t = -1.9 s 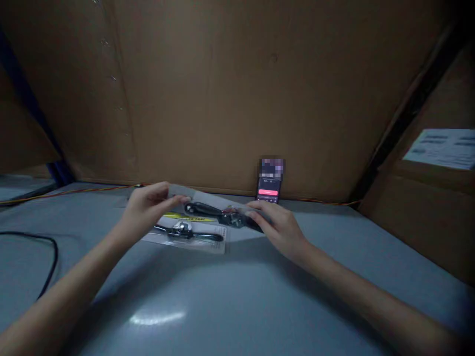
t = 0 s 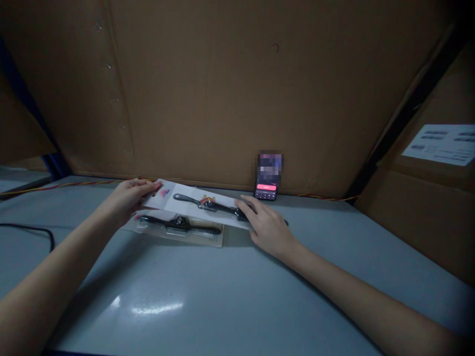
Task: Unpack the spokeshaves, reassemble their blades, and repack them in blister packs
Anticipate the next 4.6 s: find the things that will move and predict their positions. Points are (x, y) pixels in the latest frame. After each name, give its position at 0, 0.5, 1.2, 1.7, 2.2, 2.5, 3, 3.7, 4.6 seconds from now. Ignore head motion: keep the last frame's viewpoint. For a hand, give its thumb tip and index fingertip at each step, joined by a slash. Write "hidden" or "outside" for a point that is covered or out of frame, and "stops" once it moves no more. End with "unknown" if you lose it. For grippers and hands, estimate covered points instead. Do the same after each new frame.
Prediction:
black spokeshave: (244, 214) (253, 208) (252, 204) (240, 218) (239, 221) (240, 219) (231, 226) (243, 245) (238, 245)
white printed backing card: (200, 205) (161, 193) (191, 197) (184, 193) (154, 207) (149, 207) stops
clear plastic blister: (243, 211) (251, 205) (249, 200) (240, 216) (239, 219) (240, 216) (233, 216) (235, 203) (175, 196)
left hand: (168, 186)/(162, 192) (125, 178)/(122, 181) (160, 194)/(161, 188) (164, 193)/(161, 182) (135, 188)/(127, 183) (197, 200)/(206, 204) (200, 209)/(209, 210) (216, 265)/(214, 250) (187, 226)/(185, 225)
right hand: (256, 224)/(237, 202) (268, 216)/(246, 201) (266, 214)/(244, 194) (258, 223)/(234, 205) (257, 226)/(233, 208) (256, 226)/(234, 206) (242, 237)/(237, 202) (236, 216)/(236, 192) (189, 187)/(192, 183)

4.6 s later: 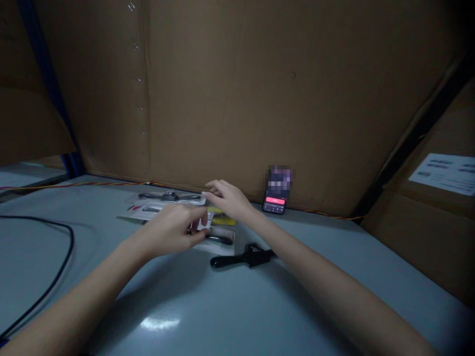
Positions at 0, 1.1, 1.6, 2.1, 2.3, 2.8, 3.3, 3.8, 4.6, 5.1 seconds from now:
black spokeshave: (257, 256) (278, 235) (259, 250) (256, 267) (252, 264) (259, 255) (258, 251) (259, 250) (259, 250) (256, 245)
clear plastic blister: (195, 203) (175, 209) stops
spokeshave blade with black cap: (255, 250) hidden hidden hidden hidden (258, 245) (258, 246) hidden hidden (256, 239)
small silver thumbscrew: hidden hidden hidden hidden (255, 259) (258, 251) (261, 243) hidden hidden (264, 242)
left hand: (207, 233)/(204, 232) (256, 224)/(254, 219) (261, 230)/(261, 250) (256, 245)/(255, 274) (253, 242)/(253, 272) (260, 235)/(260, 257) (257, 233)/(258, 251) (261, 231)/(262, 255) (259, 232)/(262, 251) (253, 230)/(260, 252)
right hand: (207, 195)/(208, 191) (273, 222)/(268, 230) (260, 245)/(268, 253) (260, 261)/(262, 266) (260, 261)/(255, 259) (259, 251)/(266, 256) (270, 243)/(259, 240) (270, 253)/(257, 245) (267, 246)/(255, 243) (267, 244)/(264, 238)

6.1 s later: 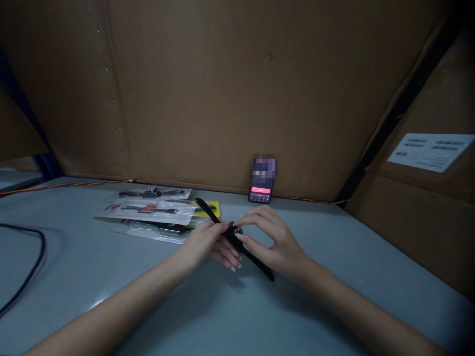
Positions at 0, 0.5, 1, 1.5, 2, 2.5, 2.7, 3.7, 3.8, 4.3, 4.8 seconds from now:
right hand: (243, 235)/(237, 230) (244, 237)/(228, 231) (242, 235)/(237, 237) (241, 233)/(239, 229) (249, 234)/(238, 226) (250, 233)/(234, 232) (242, 234)/(239, 226) (240, 238)/(236, 235) (241, 240)/(234, 236) (249, 233)/(237, 225) (251, 233)/(237, 233)

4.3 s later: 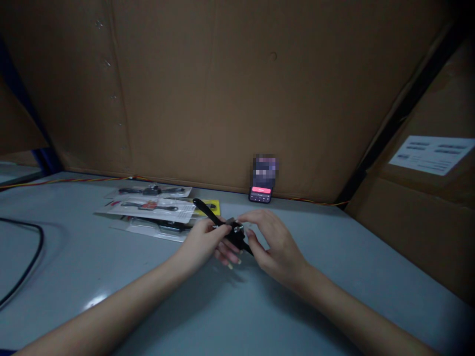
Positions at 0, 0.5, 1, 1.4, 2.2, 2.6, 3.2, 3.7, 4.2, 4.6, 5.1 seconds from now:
black spokeshave: (235, 235) (235, 236) (235, 238) (234, 237) (235, 238) (235, 242) (234, 241) (236, 244) (242, 244) (244, 259) (245, 265)
spokeshave blade with black cap: (235, 228) (235, 228) (232, 226) (234, 228) (233, 229) (233, 228) (235, 235) (236, 234) (253, 231) (252, 235) (251, 235)
small silver thumbscrew: (240, 229) (241, 229) (239, 228) (238, 228) (237, 228) (244, 225) (252, 220) hidden hidden hidden hidden
left hand: (234, 227)/(236, 235) (235, 228)/(237, 236) (235, 228)/(238, 237) (234, 227)/(237, 237) (235, 229)/(238, 240) (234, 228)/(238, 241) (234, 230)/(237, 243) (235, 233)/(240, 247) (235, 232)/(244, 253) (238, 245)/(231, 257) (237, 251)/(230, 263)
right hand: (249, 232)/(237, 224) (251, 232)/(237, 232) (248, 236)/(233, 235) (242, 234)/(238, 228) (242, 234)/(236, 232) (241, 239)/(231, 239) (255, 222)/(247, 221) (236, 236)/(238, 239) (252, 223)/(261, 232) (250, 230)/(256, 233) (248, 233)/(255, 226)

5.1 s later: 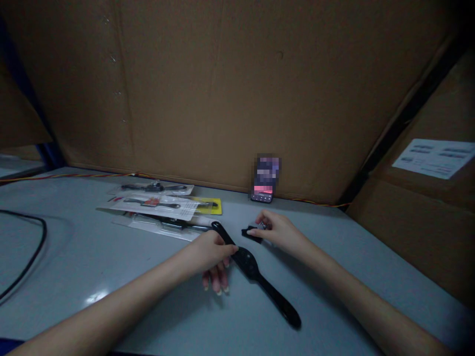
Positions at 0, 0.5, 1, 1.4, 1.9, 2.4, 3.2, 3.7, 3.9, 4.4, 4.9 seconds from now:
white printed backing card: (149, 205) (149, 205) (142, 204) (143, 196) (117, 182) (110, 183) (115, 183) stops
clear plastic blister: (154, 201) (154, 201) (147, 200) (148, 192) (143, 173) (120, 179) stops
yellow backing card: (207, 206) (207, 206) (207, 206) (207, 206) (207, 206) (207, 206) (182, 199) (204, 192) (223, 201) (238, 201) (228, 204)
black spokeshave with silver blade: hidden hidden (196, 203) (196, 203) (196, 203) (196, 203) (186, 197) (210, 197) (230, 208) (243, 202) (238, 211)
clear plastic blister: hidden hidden hidden hidden (183, 198) (183, 198) (185, 196) (208, 194) (228, 204) (243, 199) (238, 207)
left hand: (239, 249)/(231, 261) (242, 258)/(238, 250) (185, 218)/(203, 200) (166, 208)/(183, 196) (151, 183)/(171, 168) (164, 192)/(166, 182) (191, 203)/(188, 194) (212, 206)/(218, 185) (234, 222)/(243, 199) (188, 182)/(198, 183) (201, 193)/(203, 190)
right hand: (249, 231)/(257, 225) (254, 227)/(260, 230) (259, 217)/(259, 218) (260, 215)/(259, 217) (257, 215)/(257, 217) (257, 216)/(257, 218) (257, 217)/(256, 220) (262, 206)/(254, 198) (258, 211)/(252, 202) (275, 197)/(267, 199) (253, 215)/(266, 186)

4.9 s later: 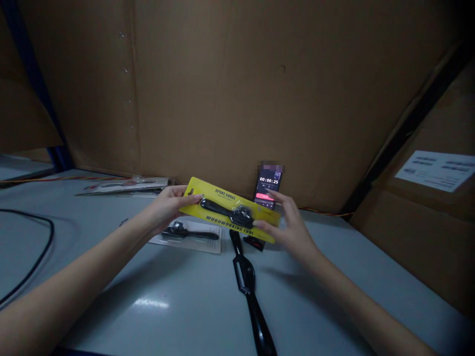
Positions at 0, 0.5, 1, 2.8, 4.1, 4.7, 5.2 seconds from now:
yellow backing card: (231, 210) (236, 211) (231, 209) (172, 205) stops
black spokeshave with silver blade: (241, 218) (256, 220) (250, 217) (257, 217) (194, 182) (229, 221) (243, 215)
clear plastic blister: (241, 214) (254, 215) (250, 211) (252, 212) (197, 196) (178, 192) (178, 192)
right hand: (256, 222)/(268, 194) (258, 233)/(255, 195) (262, 233)/(239, 206) (281, 226)/(252, 204) (208, 202)/(208, 192) (235, 229)/(232, 216) (244, 213)/(242, 209)

